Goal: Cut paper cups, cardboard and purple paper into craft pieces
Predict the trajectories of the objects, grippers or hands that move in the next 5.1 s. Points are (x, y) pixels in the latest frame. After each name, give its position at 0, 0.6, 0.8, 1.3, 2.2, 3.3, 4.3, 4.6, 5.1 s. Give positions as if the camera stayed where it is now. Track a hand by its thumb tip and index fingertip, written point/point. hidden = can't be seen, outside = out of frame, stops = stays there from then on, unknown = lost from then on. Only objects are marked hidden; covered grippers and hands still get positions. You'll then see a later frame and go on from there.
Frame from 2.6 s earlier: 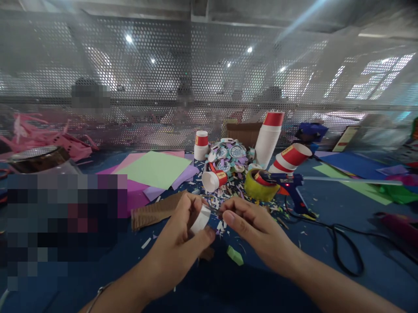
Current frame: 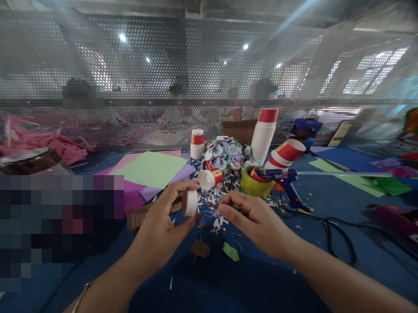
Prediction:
white paper cup base: (190, 203) (195, 208) (195, 208) (196, 208) (200, 234) (204, 251) (207, 234) (201, 225) (205, 228)
small dark-handled scissors: (214, 207) (215, 208) (215, 209) (214, 212) (223, 217) (223, 228) (218, 209) (217, 212) (223, 219)
left hand: (202, 211)/(198, 187) (201, 218)/(207, 194) (199, 219)/(206, 193) (189, 210)/(207, 198) (220, 235)/(214, 238) (219, 248)/(213, 255) (225, 228)/(215, 233) (217, 219)/(213, 219) (220, 231)/(216, 229)
right hand: (218, 205)/(228, 219) (217, 208)/(229, 223) (217, 208)/(228, 223) (216, 213)/(234, 225) (211, 229)/(217, 222) (207, 244)/(219, 239) (218, 219)/(224, 222) (215, 222)/(218, 220) (215, 235)/(220, 225)

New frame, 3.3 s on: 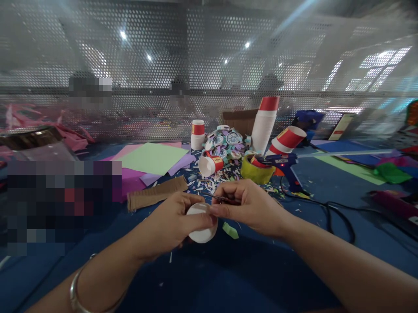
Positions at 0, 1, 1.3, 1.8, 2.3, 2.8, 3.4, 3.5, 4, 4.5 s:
white paper cup base: (201, 223) (205, 205) (199, 197) (202, 200) (201, 202) (201, 202) (199, 205) (199, 205) (198, 205) (200, 188)
small dark-handled scissors: (221, 200) (215, 180) (215, 185) (221, 191) (222, 192) (222, 192) (220, 191) (220, 191) (217, 177) (218, 181)
left hand: (216, 220)/(210, 228) (222, 198)/(213, 206) (215, 190)/(210, 193) (217, 201)/(213, 202) (221, 203)/(215, 201) (220, 204)/(210, 208) (219, 203)/(211, 208) (218, 203)/(212, 205) (216, 199)/(210, 199) (211, 188)/(200, 183)
right hand: (205, 213)/(217, 212) (216, 186)/(221, 194) (213, 192)/(216, 194) (212, 203)/(218, 198) (213, 204)/(219, 200) (215, 202)/(222, 203) (213, 197)/(225, 203) (213, 197)/(225, 204) (216, 182)/(223, 192) (210, 198)/(215, 191)

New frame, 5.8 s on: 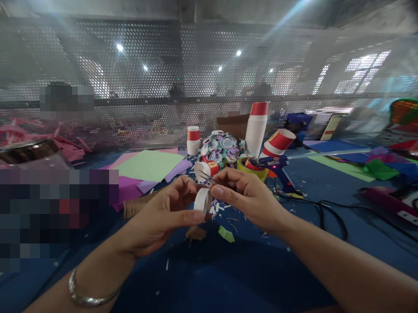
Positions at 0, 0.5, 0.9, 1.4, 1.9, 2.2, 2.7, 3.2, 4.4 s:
white paper cup base: (202, 203) (189, 184) (188, 183) (188, 185) (185, 186) (185, 185) (188, 189) (189, 190) (197, 214)
small dark-handled scissors: (210, 181) (208, 187) (209, 192) (208, 194) (207, 196) (207, 197) (208, 194) stops
left hand: (206, 215)/(198, 194) (200, 194)/(190, 170) (198, 195)/(189, 170) (196, 197)/(192, 171) (187, 196)/(193, 175) (194, 197)/(189, 175) (195, 201)/(196, 176) (192, 202)/(200, 181) (209, 207)/(207, 217)
right hand: (210, 189)/(212, 189) (207, 193)/(209, 196) (206, 199)/(212, 203) (206, 200)/(213, 206) (203, 203)/(212, 208) (204, 204)/(209, 208) (207, 194)/(213, 202) (206, 195)/(215, 205) (207, 205)/(213, 208)

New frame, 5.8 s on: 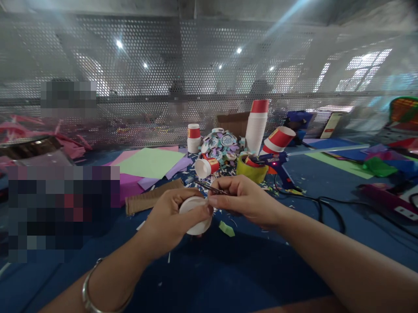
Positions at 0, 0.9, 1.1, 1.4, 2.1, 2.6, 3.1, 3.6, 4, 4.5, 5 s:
white paper cup base: (195, 216) (197, 195) (198, 199) (199, 203) (195, 204) (195, 197) (194, 193) (195, 191) (185, 185) (186, 185) (191, 188)
small dark-handled scissors: (212, 189) (213, 190) (216, 191) (217, 192) (215, 191) (216, 179) (215, 180) (215, 179) (215, 189) (221, 206) hidden
left hand: (215, 207)/(209, 216) (206, 193)/(210, 192) (208, 196)/(212, 198) (210, 197)/(211, 205) (210, 198)/(205, 209) (205, 192)/(204, 195) (205, 192)/(200, 186) (204, 188)/(202, 178) (193, 178)/(187, 180) (190, 169)/(192, 186) (205, 188)/(199, 201)
right hand: (204, 199)/(215, 205) (208, 197)/(212, 194) (208, 200)/(213, 195) (208, 201)/(215, 200) (208, 197)/(219, 203) (209, 183)/(217, 191) (208, 182)/(216, 193) (210, 180)/(215, 190) (211, 191)/(220, 195) (217, 209)/(223, 204) (207, 204)/(212, 199)

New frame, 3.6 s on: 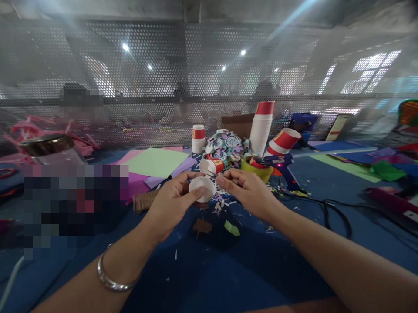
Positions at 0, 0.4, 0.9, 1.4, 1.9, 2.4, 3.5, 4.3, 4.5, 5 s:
white paper cup base: (201, 190) (193, 183) (192, 184) (189, 188) (191, 196) (191, 194) (184, 208) (184, 216) stops
small dark-handled scissors: (221, 178) (220, 188) (226, 205) hidden hidden hidden hidden (241, 216) stops
brown corrugated cardboard strip: (144, 201) (144, 201) (144, 201) (144, 201) (144, 201) (144, 201) (144, 201) (174, 189) (173, 187) (174, 176)
left hand: (211, 186)/(208, 177) (200, 176)/(194, 179) (198, 168)/(199, 184) (212, 186)/(206, 198) (221, 195)/(210, 206) (209, 183)/(210, 186) (189, 194)/(184, 202) (177, 195)/(175, 182) (174, 193)/(171, 178) (173, 170)/(170, 167)
right hand: (216, 179)/(221, 189) (216, 190)/(225, 194) (221, 207)/(228, 203) (213, 202)/(217, 198) (213, 198)/(212, 197) (212, 194)/(217, 198) (220, 192)/(224, 200) (225, 185)/(233, 193) (224, 185)/(231, 194) (222, 183)/(228, 191)

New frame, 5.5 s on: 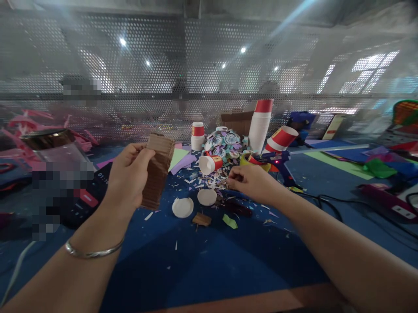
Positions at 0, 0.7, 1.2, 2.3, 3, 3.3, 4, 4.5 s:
small dark-handled scissors: (238, 209) (238, 209) (238, 209) (231, 202) (228, 171) (222, 168) (223, 162) (229, 162)
brown corrugated cardboard strip: (156, 171) (165, 179) (204, 207) (180, 196) (181, 193) (187, 198) (192, 205) (177, 158)
left hand: (156, 152)/(152, 152) (172, 161)/(170, 162) (205, 196)/(206, 195) (193, 176)/(190, 173) (192, 175)/(194, 173) (198, 180)/(201, 179) (207, 198)/(210, 200) (185, 161)/(186, 158)
right hand: (229, 180)/(233, 185) (241, 183)/(241, 185) (212, 187)/(215, 190) (235, 208)/(240, 204) (228, 178)/(230, 173) (218, 177)/(219, 178) (219, 175)/(223, 178) (220, 167)/(226, 172)

